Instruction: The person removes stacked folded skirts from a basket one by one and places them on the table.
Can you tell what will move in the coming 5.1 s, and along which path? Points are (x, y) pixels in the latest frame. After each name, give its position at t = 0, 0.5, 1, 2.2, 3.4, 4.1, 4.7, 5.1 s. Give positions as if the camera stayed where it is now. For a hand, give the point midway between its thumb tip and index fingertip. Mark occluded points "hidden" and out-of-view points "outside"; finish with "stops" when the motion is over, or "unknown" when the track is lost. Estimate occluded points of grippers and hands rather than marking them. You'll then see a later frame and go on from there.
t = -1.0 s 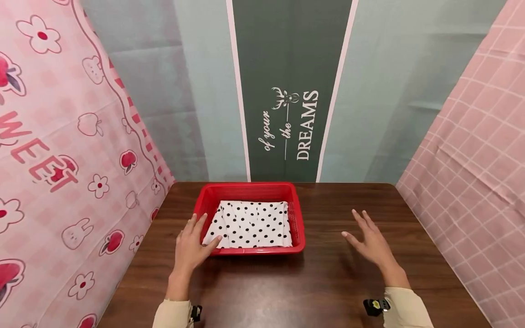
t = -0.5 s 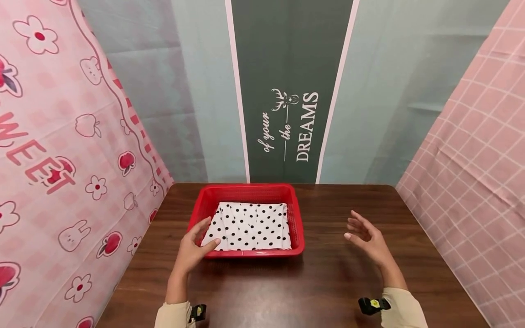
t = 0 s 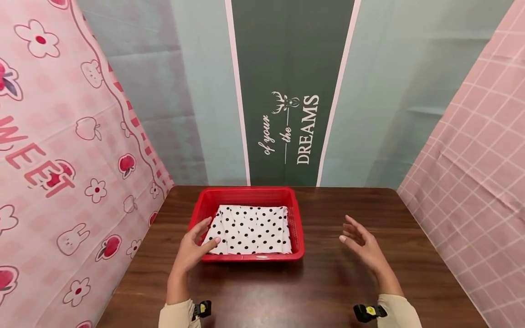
left hand: (217, 231) (223, 223) (221, 220) (226, 218) (228, 223) (234, 228) (232, 228) (230, 225)
right hand: (352, 228) (332, 221) (313, 219) (283, 218) (279, 223) (274, 224) (275, 226) (279, 222)

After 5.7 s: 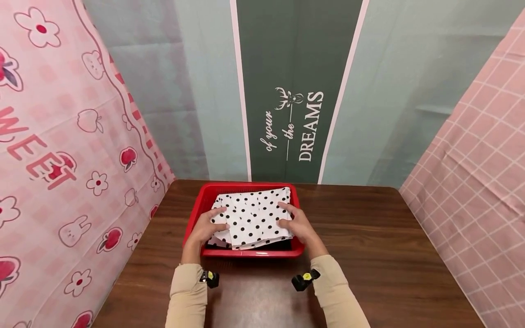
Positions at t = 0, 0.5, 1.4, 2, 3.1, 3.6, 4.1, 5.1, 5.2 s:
white polka-dot folded skirt: (252, 217) (257, 214) (265, 210) (279, 210) (318, 200) (333, 198) (345, 204) (348, 215) (349, 216)
left hand: (231, 219) (234, 217) (239, 210) (252, 210) (296, 198) (312, 195) (327, 199) (339, 212) (341, 214)
right hand: (283, 214) (291, 212) (302, 208) (315, 209) (356, 199) (370, 195) (383, 200) (384, 209) (383, 210)

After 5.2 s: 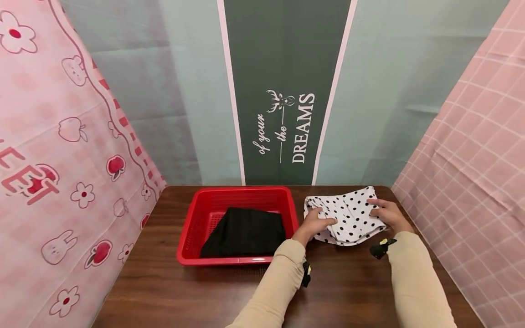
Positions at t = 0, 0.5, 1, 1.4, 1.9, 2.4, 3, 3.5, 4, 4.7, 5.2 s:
left hand: (337, 215) (334, 218) (337, 220) (342, 223) (343, 222) (326, 219) (298, 215) (282, 215) (259, 213) (231, 213) (226, 214)
right hand: (378, 210) (370, 208) (376, 211) (377, 213) (375, 213) (374, 220) (356, 219) (336, 220) (314, 214) (280, 212) (272, 216)

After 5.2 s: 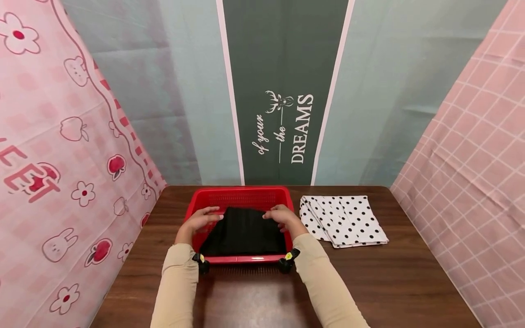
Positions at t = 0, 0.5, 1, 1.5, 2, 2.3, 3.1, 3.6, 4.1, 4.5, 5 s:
black folded skirt: (244, 231) (244, 231) (243, 233) (242, 233) (243, 233) (243, 232) (240, 228) (244, 221) (249, 222) (262, 224) (281, 225)
left hand: (225, 214) (229, 218) (230, 220) (230, 221) (234, 219) (236, 219) (227, 214) (225, 206) (228, 207) (240, 211) (257, 214)
right hand: (270, 217) (267, 222) (267, 225) (265, 223) (260, 226) (260, 224) (266, 217) (271, 204) (277, 205) (292, 207) (312, 211)

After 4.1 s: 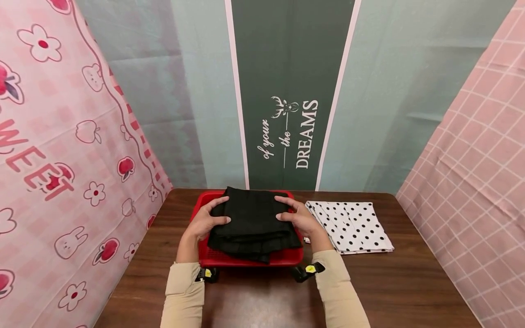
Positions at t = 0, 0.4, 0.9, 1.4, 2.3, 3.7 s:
black folded skirt: (253, 223) (268, 226) (286, 228) (310, 235) (353, 251) (352, 279)
left hand: (233, 210) (244, 213) (261, 217) (286, 223) (334, 244) (336, 277)
right hand: (281, 208) (296, 210) (316, 215) (341, 223) (387, 241) (386, 266)

